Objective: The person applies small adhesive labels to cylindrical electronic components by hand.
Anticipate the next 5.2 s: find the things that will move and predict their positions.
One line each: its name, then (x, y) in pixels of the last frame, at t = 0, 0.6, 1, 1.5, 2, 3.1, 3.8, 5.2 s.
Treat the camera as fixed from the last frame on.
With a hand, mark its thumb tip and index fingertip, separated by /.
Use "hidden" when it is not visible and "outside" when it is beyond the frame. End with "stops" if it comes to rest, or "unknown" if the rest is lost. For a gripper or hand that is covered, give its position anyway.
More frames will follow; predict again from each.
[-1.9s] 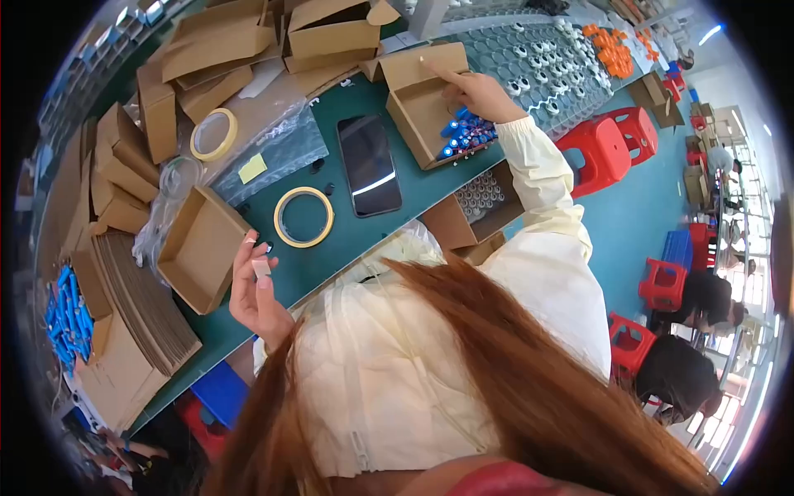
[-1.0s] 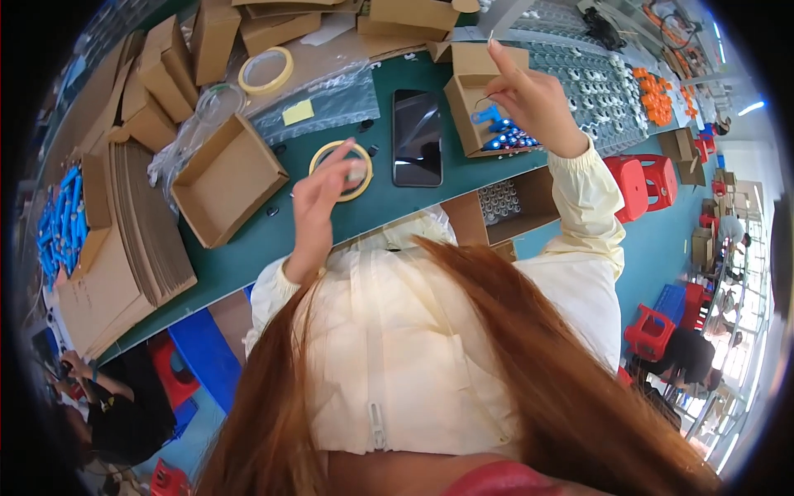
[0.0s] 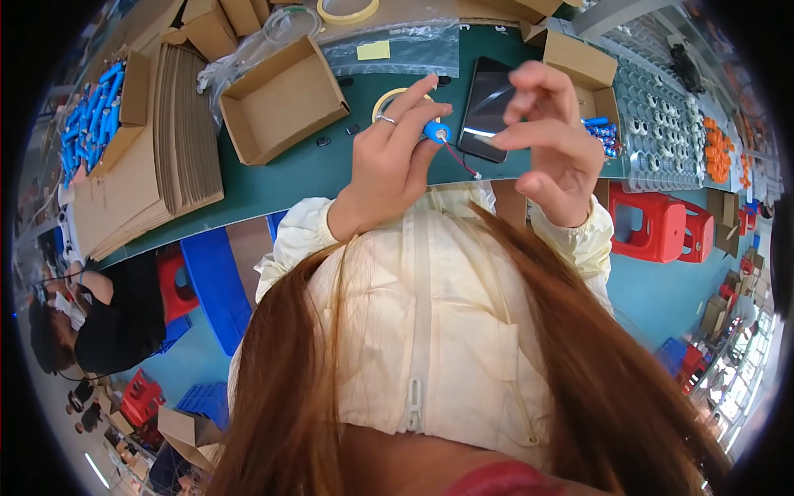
blue cylindrical battery with wires: (435, 131) (438, 137) (436, 133) (431, 129) (433, 132) (430, 147) (408, 138) (268, 97)
small piece of beige masking tape: (485, 140) (450, 144) (447, 139) (441, 135) (449, 138) (447, 151) (423, 139) hidden
left hand: (433, 135)/(441, 111) (426, 137)/(436, 108) (429, 130)/(435, 103) (427, 126)/(424, 103) (427, 130)/(425, 111) (425, 136)/(419, 124) (405, 130)/(406, 118) (236, 169)/(314, 79)
right hand: (508, 170)/(498, 146) (462, 147)/(456, 142) (458, 143)/(451, 135) (450, 145)/(444, 131) (447, 145)/(454, 130) (463, 152)/(454, 115) (447, 167)/(433, 114) (417, 127)/(414, 99)

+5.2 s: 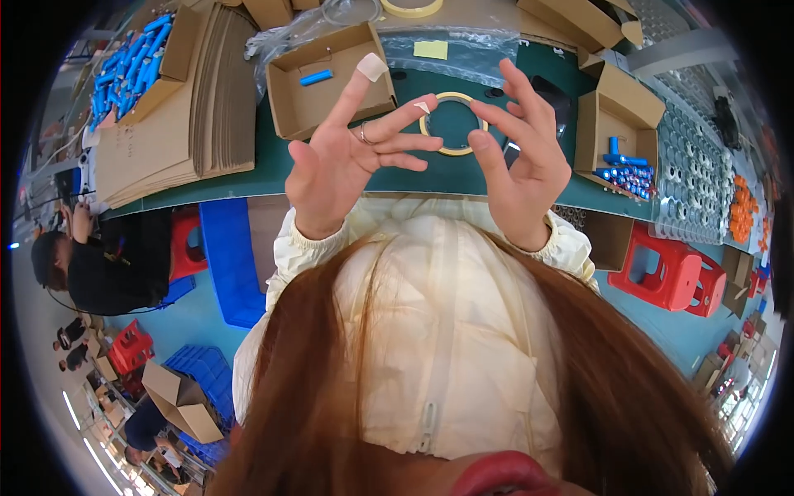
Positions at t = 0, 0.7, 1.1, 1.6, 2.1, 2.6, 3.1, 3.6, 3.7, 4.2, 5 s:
small scrap of beige masking tape: (423, 108) (479, 136) (470, 148) (482, 145) (491, 144) (499, 143) (476, 176) hidden hidden hidden hidden
square piece of beige masking tape: (371, 67) (426, 92) (430, 89) (452, 119) (461, 124) (425, 101) (437, 132) (431, 133) (432, 134) (434, 138) (435, 145)
left hand: (282, 143)/(372, 66) (413, 222)/(412, 79) (402, 206)/(419, 80) (328, 145)/(446, 102) (337, 147)/(460, 112) (374, 133)/(426, 100) (421, 176)/(437, 127) (428, 171)/(435, 131) stops
right hand: (470, 137)/(474, 108) (480, 146)/(488, 136) (481, 155)/(485, 149) (533, 129)/(511, 143) (539, 131)/(524, 146) (507, 143)/(501, 145) (481, 177)/(484, 178) (482, 183)/(485, 184) (482, 184)/(485, 185) (482, 185)/(490, 190) (482, 195)/(482, 188)

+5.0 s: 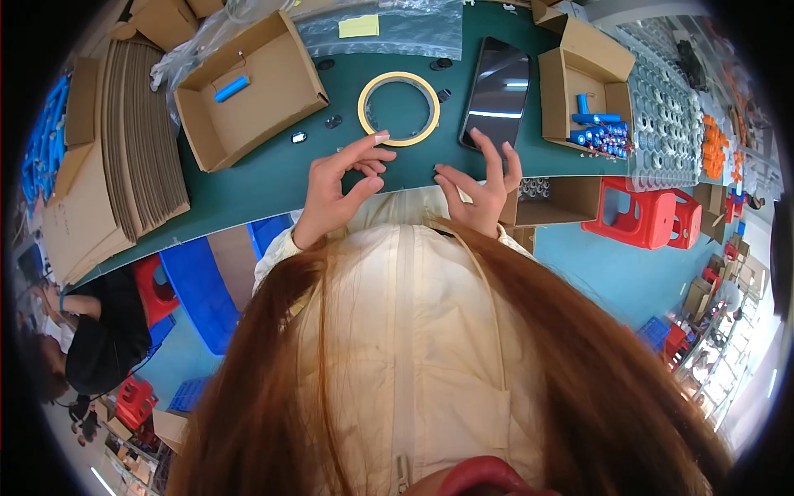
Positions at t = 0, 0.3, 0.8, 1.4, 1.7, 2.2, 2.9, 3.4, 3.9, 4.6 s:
right hand: (443, 178)/(442, 172) (424, 186)/(423, 167) (428, 171)/(427, 155) (440, 182)/(441, 168) (439, 181)/(445, 178) (456, 187)/(467, 182) (445, 188)/(464, 148) (441, 183)/(466, 139) (444, 176)/(455, 148) (522, 138)/(523, 124)

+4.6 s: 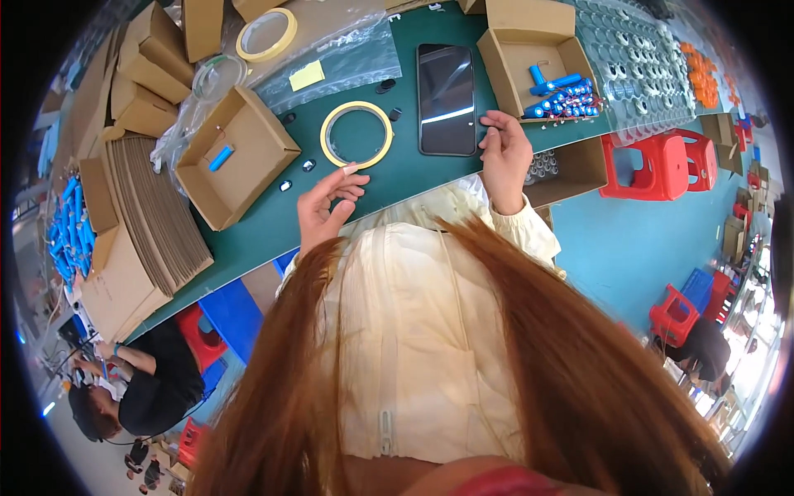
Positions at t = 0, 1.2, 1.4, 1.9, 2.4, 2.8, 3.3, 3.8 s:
square piece of beige masking tape: (350, 169) (350, 167) (347, 150) (373, 147) (376, 159) (381, 140) (446, 161) (406, 169)
left hand: (352, 200)/(350, 165) (339, 200)/(352, 160) (314, 192)/(354, 137) (366, 213)/(373, 132) (381, 193)/(383, 151) (376, 178)/(386, 136) (326, 169)/(348, 116) (394, 174)/(391, 162)
right hand: (489, 128)/(486, 114) (461, 136)/(467, 115) (421, 144)/(414, 127) (385, 142)/(377, 120) (388, 155)/(377, 148) (392, 137)/(395, 134) (450, 153)/(465, 143) (424, 163)/(421, 148)

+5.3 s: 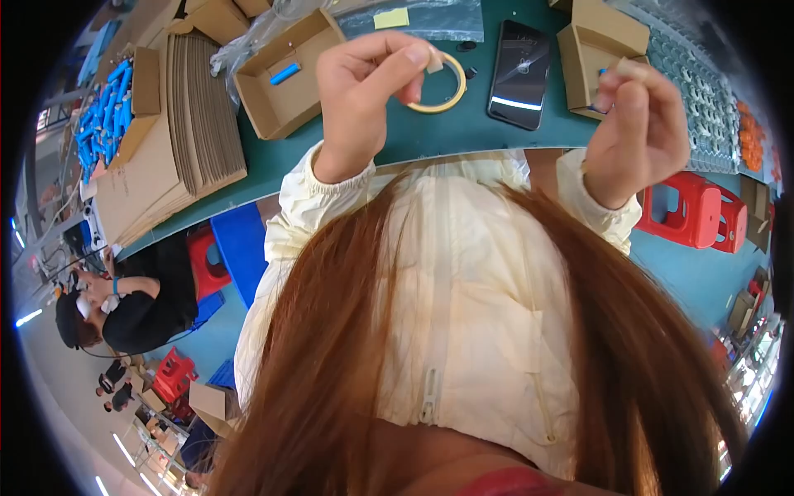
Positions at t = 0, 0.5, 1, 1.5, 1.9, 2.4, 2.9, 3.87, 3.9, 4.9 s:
blue cylindrical battery with wires: (603, 74) (603, 74) (606, 79) (612, 50) (411, 81) (421, 86) (447, 90) (427, 116) (426, 116) (426, 108)
square piece of beige masking tape: (434, 60) (329, 103) (316, 114) (407, 26) (385, 39) (388, 32) (438, 22) (383, 109) (385, 114) hidden
small strip of beige masking tape: (630, 69) (651, 24) (584, 13) outside (541, 56) (495, 89) (488, 95) (479, 121) (477, 122) (465, 107)
left hand: (410, 52)/(428, 56) (313, 102)/(332, 96) (297, 118)/(316, 108) (423, 82)/(400, 29) (428, 91)/(386, 44) (429, 93)/(383, 32) (452, 102)/(430, 20) (433, 111)/(369, 65) (432, 109)/(364, 72) (419, 96)/(381, 69)
right hand: (633, 90)/(621, 67) (635, 59)/(654, 25) (608, 71)/(588, 15) (591, 37)/outside (477, 91)/(525, 44) (499, 110)/(503, 82) (524, 136)/(481, 94) (477, 136)/(473, 121) (473, 135)/(471, 121) (465, 110)/(478, 110)

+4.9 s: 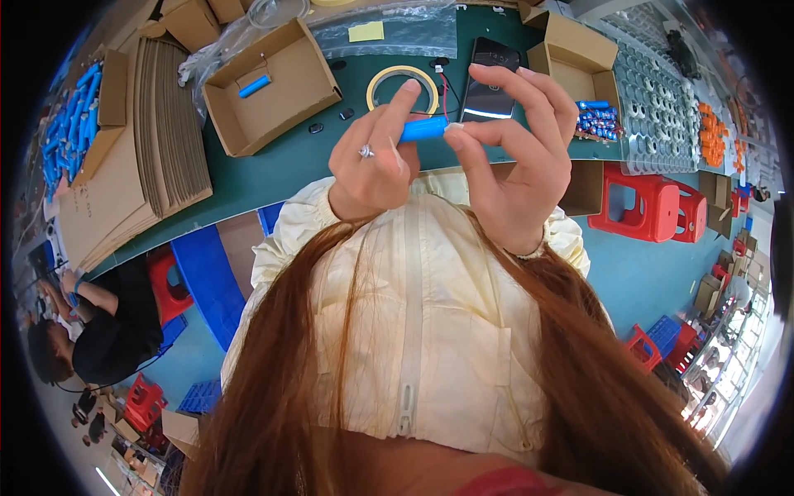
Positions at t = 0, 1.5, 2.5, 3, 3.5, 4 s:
blue cylindrical battery with wires: (423, 129) (407, 143) (414, 156) (390, 159) (370, 150) (374, 161)
square piece of beige masking tape: hidden (388, 226) (340, 189) (320, 174) (298, 132) (300, 136)
small strip of beige masking tape: (453, 128) (436, 150) (425, 157) (410, 152) hidden hidden
left hand: (402, 113)/(379, 87) (413, 147)/(420, 157) (405, 161)/(399, 123) (403, 160)/(375, 141) (370, 142)/(296, 121) (374, 146)/(286, 131)
right hand: (452, 131)/(465, 132) (443, 153)/(451, 146) (431, 164)/(435, 146) (422, 159)/(427, 136) (381, 144)/(370, 116) (392, 159)/(385, 128)

